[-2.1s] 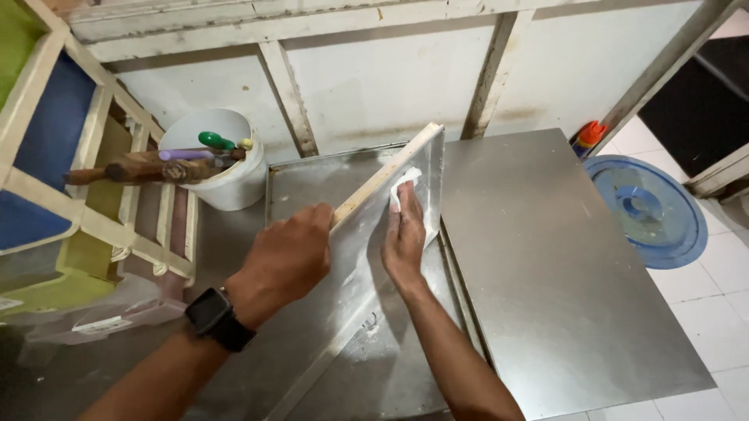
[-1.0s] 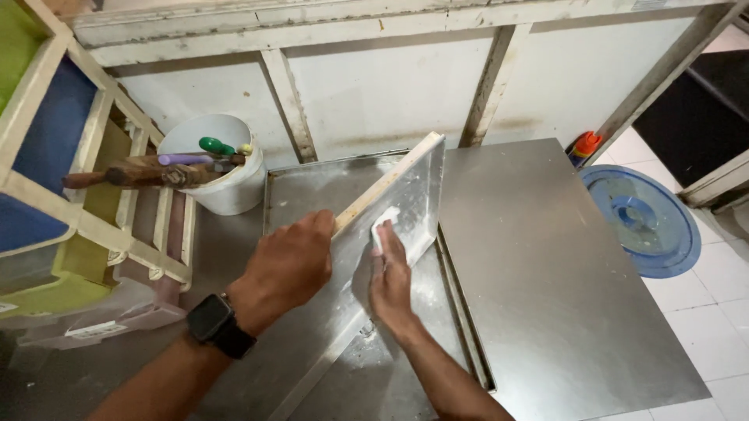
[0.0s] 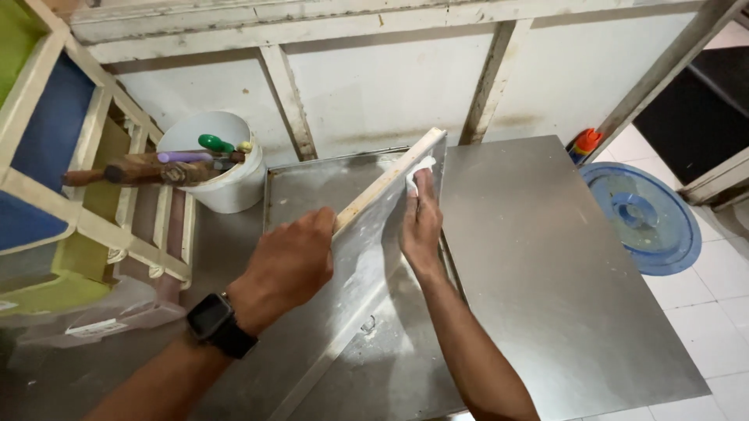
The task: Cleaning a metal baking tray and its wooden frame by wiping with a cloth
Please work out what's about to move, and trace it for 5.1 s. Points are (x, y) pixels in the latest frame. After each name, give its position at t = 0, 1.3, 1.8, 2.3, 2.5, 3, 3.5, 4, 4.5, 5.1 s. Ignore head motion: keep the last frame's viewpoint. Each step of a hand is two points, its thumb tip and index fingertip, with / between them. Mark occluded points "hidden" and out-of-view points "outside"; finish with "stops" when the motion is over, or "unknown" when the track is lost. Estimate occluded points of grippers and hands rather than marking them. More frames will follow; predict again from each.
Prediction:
small white cloth: (419, 172) (400, 203) (405, 194) (403, 196) (378, 224) (392, 206) (389, 196) (339, 278) (335, 295) (342, 289)
right hand: (406, 197)/(411, 173) (394, 224)/(393, 204) (403, 208)/(400, 192) (399, 211)/(397, 196) (379, 236)/(378, 218) (388, 221)/(389, 203) (377, 219)/(388, 194) (335, 306)/(340, 271) (331, 322)/(336, 292) (341, 317)/(343, 289)

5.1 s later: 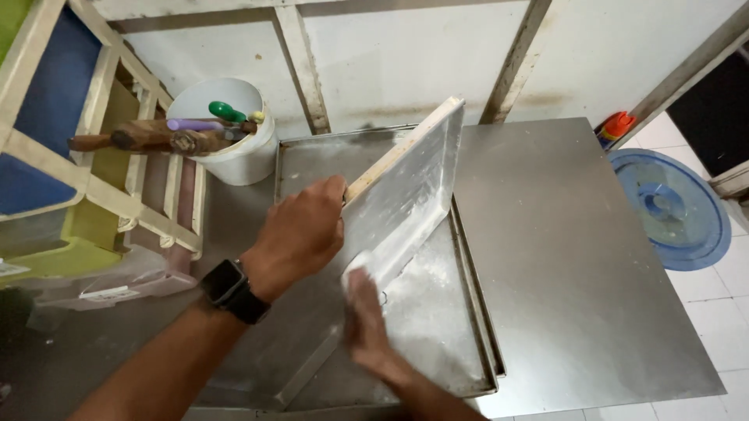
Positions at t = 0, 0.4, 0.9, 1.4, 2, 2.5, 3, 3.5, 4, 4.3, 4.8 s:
small white cloth: (356, 269) (393, 229) (390, 277) (379, 277) (352, 309) (356, 293) (358, 283) (354, 288) (367, 279) (357, 277) (333, 285)
right hand: (353, 297)/(357, 269) (389, 248)/(404, 223) (410, 275)/(403, 267) (383, 265)/(387, 264) (354, 296)/(351, 286) (348, 297)/(353, 293) (362, 287)/(356, 278) (360, 287)/(353, 283) (367, 281)/(363, 276) (361, 277)/(359, 273) (342, 285)/(329, 277)

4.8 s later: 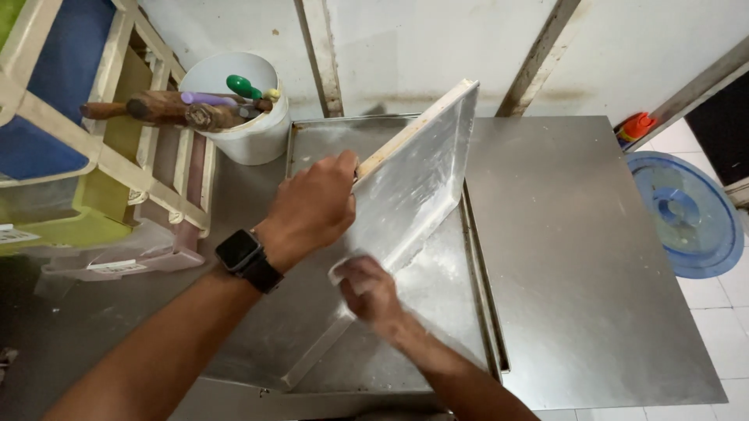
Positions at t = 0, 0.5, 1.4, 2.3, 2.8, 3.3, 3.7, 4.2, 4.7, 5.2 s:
small white cloth: (342, 271) (352, 268) (365, 268) (380, 248) (370, 257) (388, 241) (385, 244) (392, 245) (434, 198) (439, 185)
right hand: (350, 271)/(338, 263) (362, 265)/(351, 265) (371, 271)/(366, 263) (377, 253)/(375, 251) (370, 260)/(371, 265) (383, 249)/(387, 255) (379, 251)/(384, 258) (387, 254)/(389, 259) (428, 204)/(428, 198) (417, 204)/(434, 186)

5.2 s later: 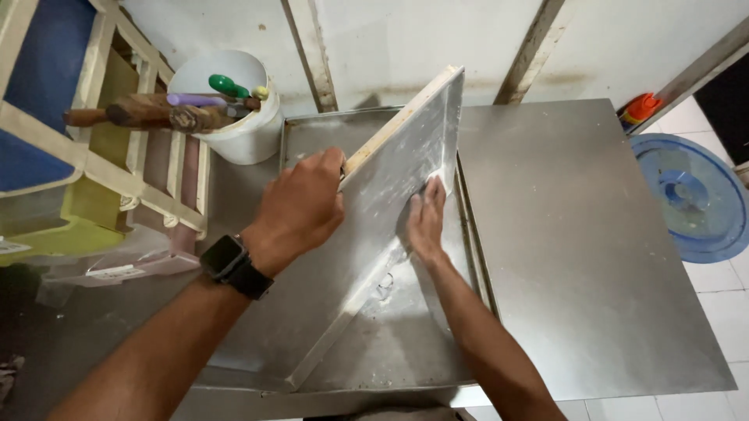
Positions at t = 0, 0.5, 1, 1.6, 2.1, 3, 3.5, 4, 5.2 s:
metal baking tray: (356, 221) (352, 219) (357, 216) (362, 215) (363, 215) (363, 218) (361, 220) (361, 223) (377, 236)
small white cloth: (434, 178) (429, 137) (418, 172) (438, 166) (438, 182) (449, 187) (454, 189) (451, 191) (435, 198)
left hand: (329, 198)/(332, 183) (321, 197)/(328, 183) (327, 195)/(331, 181) (329, 194)/(336, 181) (332, 196)/(338, 182) (334, 195)/(338, 180) (332, 192)/(340, 182) (332, 197)/(341, 185) (350, 201)/(356, 190)
right hand: (412, 198)/(429, 180) (405, 164)/(421, 138) (399, 193)/(411, 172) (417, 178)/(432, 165) (426, 189)/(436, 182) (453, 196)/(450, 192) (457, 192)/(453, 189) (455, 191)/(451, 188) (432, 206)/(429, 209)

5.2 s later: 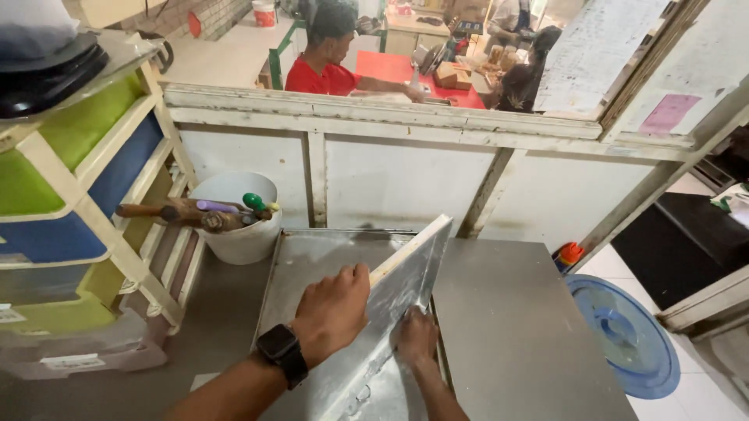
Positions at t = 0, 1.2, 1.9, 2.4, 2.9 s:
metal baking tray: (370, 333) (370, 333) (365, 273) (374, 267) (397, 301)
small white cloth: (412, 311) (371, 361) (448, 265) (400, 307) hidden
left hand: (351, 301)/(357, 292) (341, 302)/(348, 290) (282, 325)/(291, 301) (270, 361)/(265, 341) (310, 387)/(313, 355)
right hand: (409, 318)/(406, 321) (373, 365)/(374, 367) (450, 267)/(449, 268) (404, 310)/(400, 315) (408, 326)/(406, 331)

